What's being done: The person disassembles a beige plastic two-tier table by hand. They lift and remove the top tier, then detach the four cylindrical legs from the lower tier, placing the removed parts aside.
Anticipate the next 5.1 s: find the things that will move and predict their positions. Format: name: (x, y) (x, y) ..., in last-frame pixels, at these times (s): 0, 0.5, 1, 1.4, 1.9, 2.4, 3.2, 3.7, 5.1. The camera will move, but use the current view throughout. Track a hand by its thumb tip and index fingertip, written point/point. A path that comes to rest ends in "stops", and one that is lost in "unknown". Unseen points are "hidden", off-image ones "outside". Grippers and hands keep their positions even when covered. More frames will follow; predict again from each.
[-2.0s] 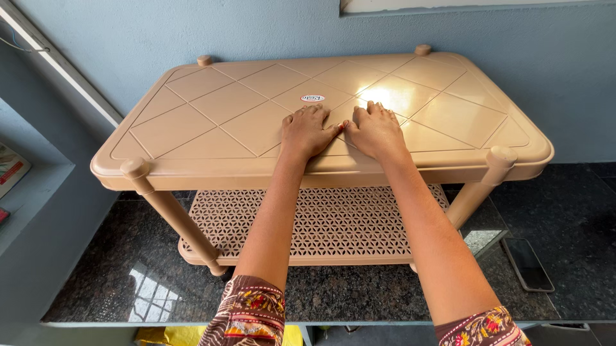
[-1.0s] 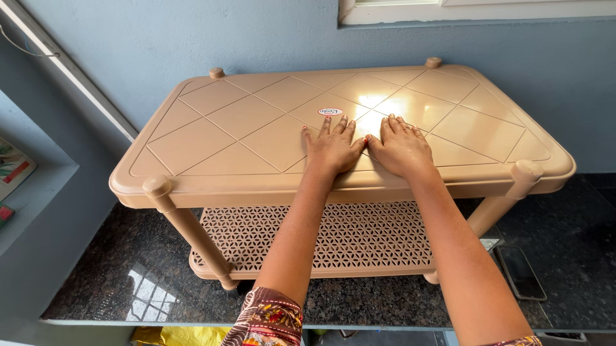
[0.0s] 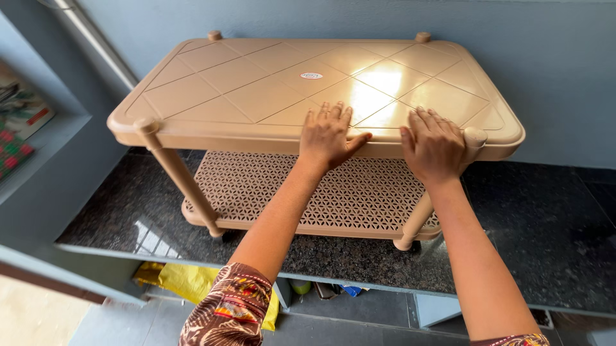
beige plastic two-tier table: (313, 133) (313, 130) (311, 132) (312, 127) (315, 138) (322, 140) (326, 138) (316, 140) (317, 139)
left hand: (374, 135)/(349, 105) (400, 155)/(398, 112) (362, 143)/(381, 119) (271, 127)/(277, 108) (264, 89)/(279, 77) (277, 70)/(289, 62) (281, 65)/(290, 61) (278, 72)/(288, 47) (476, 92)/(470, 49)
right hand: (402, 123)/(411, 114) (404, 146)/(413, 121) (414, 148)/(411, 124) (354, 129)/(347, 115) (376, 96)/(361, 79) (299, 201)/(309, 158) (312, 235)/(304, 203) (480, 98)/(513, 85) (531, 88)/(481, 89)

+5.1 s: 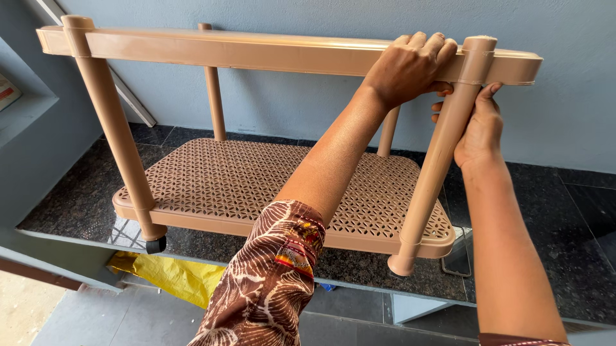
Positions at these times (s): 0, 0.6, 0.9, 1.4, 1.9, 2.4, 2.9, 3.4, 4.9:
beige plastic two-tier table: (284, 130) (282, 130) (282, 128) (288, 124) (288, 122) (289, 123) (276, 120) (256, 117) (222, 121)
left hand: (450, 89)/(444, 41) (454, 84)/(444, 38) (453, 81)/(446, 34) (447, 98)/(446, 49) (427, 147)/(432, 109) (417, 156)/(419, 107) (334, 143)/(330, 99) (225, 135)/(219, 95) (141, 143)/(126, 95)
right hand: (504, 82)/(455, 84) (512, 81)/(449, 92) (520, 86)/(456, 106) (491, 103)/(463, 101) (453, 156)/(448, 146) (436, 152)/(481, 140) (331, 137)/(354, 108) (219, 129)/(235, 101) (150, 141)/(164, 128)

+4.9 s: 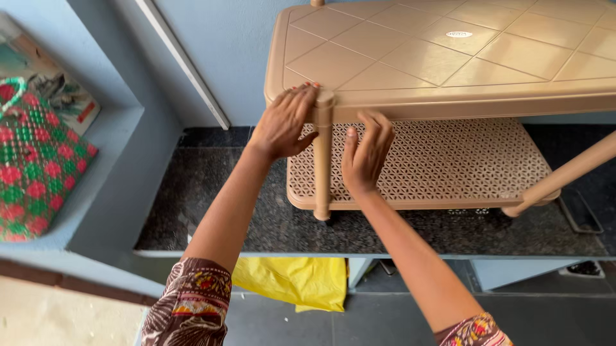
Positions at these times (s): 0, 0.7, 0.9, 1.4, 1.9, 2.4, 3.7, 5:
beige plastic two-tier table: (443, 96) (427, 106) (422, 103) (440, 106) (434, 108) (435, 102) (436, 112) (466, 108)
left hand: (318, 135)/(313, 83) (318, 117)/(336, 85) (334, 124)/(352, 85) (336, 132)/(359, 71) (326, 117)/(354, 62) (312, 105)/(346, 67) (368, 127)/(368, 81) (503, 127)/(526, 76)
right hand: (351, 129)/(361, 114) (357, 131)/(334, 130) (371, 134)/(344, 134) (392, 121)/(346, 127) (387, 113)/(344, 126) (375, 120)/(337, 140) (373, 145)/(397, 105) outside

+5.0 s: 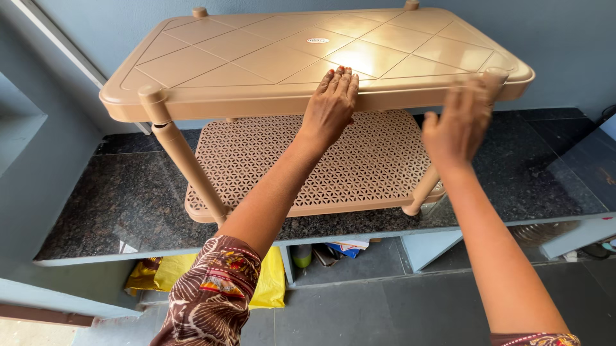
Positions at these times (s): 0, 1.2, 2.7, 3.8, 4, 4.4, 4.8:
beige plastic two-tier table: (316, 101) (310, 111) (272, 159) (237, 180) (223, 183) (200, 194) (191, 210)
left hand: (350, 117)/(354, 71) (322, 104)/(340, 86) (334, 184)/(352, 160) (339, 240)/(355, 201) (310, 249)/(328, 207) (264, 275)/(288, 244) (180, 266)/(207, 239)
right hand: (431, 117)/(457, 80) (458, 132)/(509, 92) (450, 196)/(456, 171) (396, 204)/(390, 181) (370, 197)/(363, 180) (339, 238)/(320, 210) (271, 250)/(262, 225)

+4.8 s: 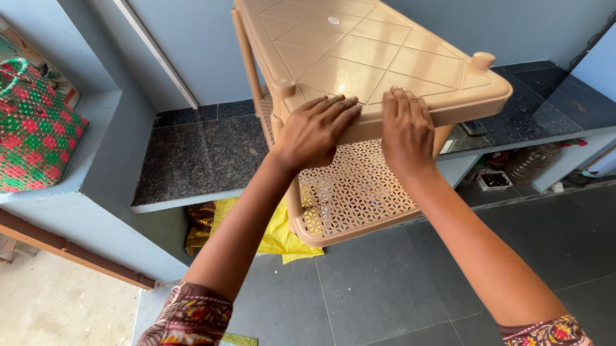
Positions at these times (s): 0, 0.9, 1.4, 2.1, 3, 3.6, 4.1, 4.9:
beige plastic two-tier table: (342, 91) (340, 90) (325, 95) (318, 84) (329, 82) (333, 79) (325, 72) (309, 71)
left hand: (337, 130)/(358, 105) (335, 109)/(340, 82) (316, 113)/(331, 94) (310, 112)/(328, 80) (327, 93)/(351, 69) (294, 90)/(315, 67) (271, 87)/(281, 68) (223, 73)/(239, 55)
right hand: (392, 115)/(389, 95) (413, 112)/(405, 82) (369, 121)/(366, 90) (376, 124)/(368, 80) (382, 103)/(374, 65) (328, 114)/(331, 70) (282, 107)/(288, 72) (277, 96)/(269, 75)

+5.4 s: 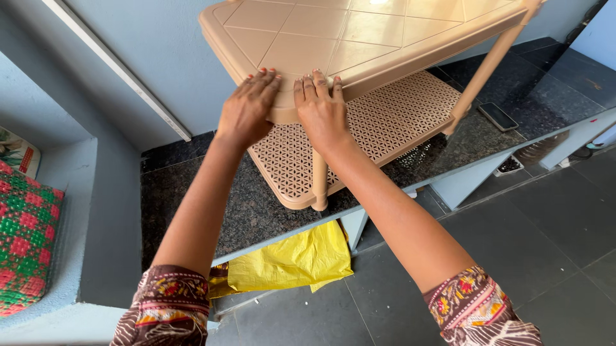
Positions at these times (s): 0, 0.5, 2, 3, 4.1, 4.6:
beige plastic two-tier table: (366, 69) (373, 56) (375, 52) (375, 56) (373, 53) (376, 48)
left hand: (263, 113)/(277, 76) (269, 90)/(273, 67) (262, 87)/(264, 61) (263, 85)/(265, 57) (264, 76)/(264, 49) (271, 86)/(261, 47)
right hand: (308, 104)/(301, 80) (295, 83)/(284, 62) (304, 91)/(291, 93) (301, 91)/(287, 97) (303, 88)/(279, 97) (295, 96)/(290, 102)

